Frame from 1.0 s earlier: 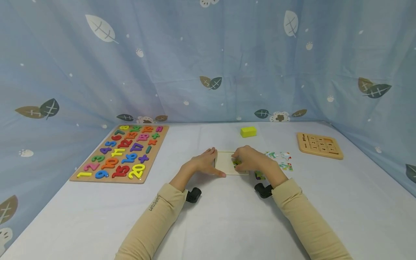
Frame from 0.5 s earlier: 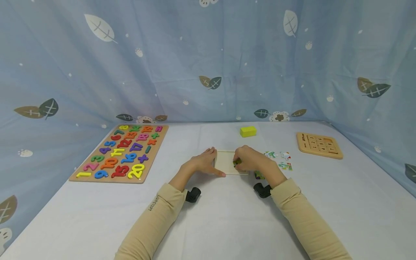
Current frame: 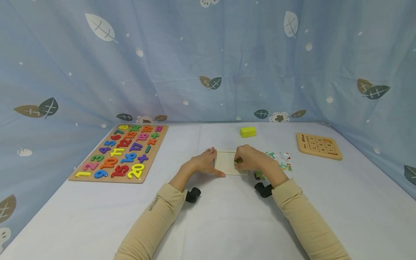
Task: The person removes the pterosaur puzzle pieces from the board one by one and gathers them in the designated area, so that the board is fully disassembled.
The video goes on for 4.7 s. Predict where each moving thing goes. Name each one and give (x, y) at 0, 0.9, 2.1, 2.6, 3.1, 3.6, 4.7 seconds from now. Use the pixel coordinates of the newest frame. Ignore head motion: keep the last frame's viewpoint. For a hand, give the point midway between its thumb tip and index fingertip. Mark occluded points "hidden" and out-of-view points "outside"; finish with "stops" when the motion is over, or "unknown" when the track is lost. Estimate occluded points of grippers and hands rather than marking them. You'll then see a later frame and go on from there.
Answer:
green and brown jigsaw puzzle piece: (239, 161) (239, 155) (276, 164) (288, 172) (288, 175) (287, 177) hidden
right hand: (235, 167) (236, 163) (270, 172) (284, 180) stops

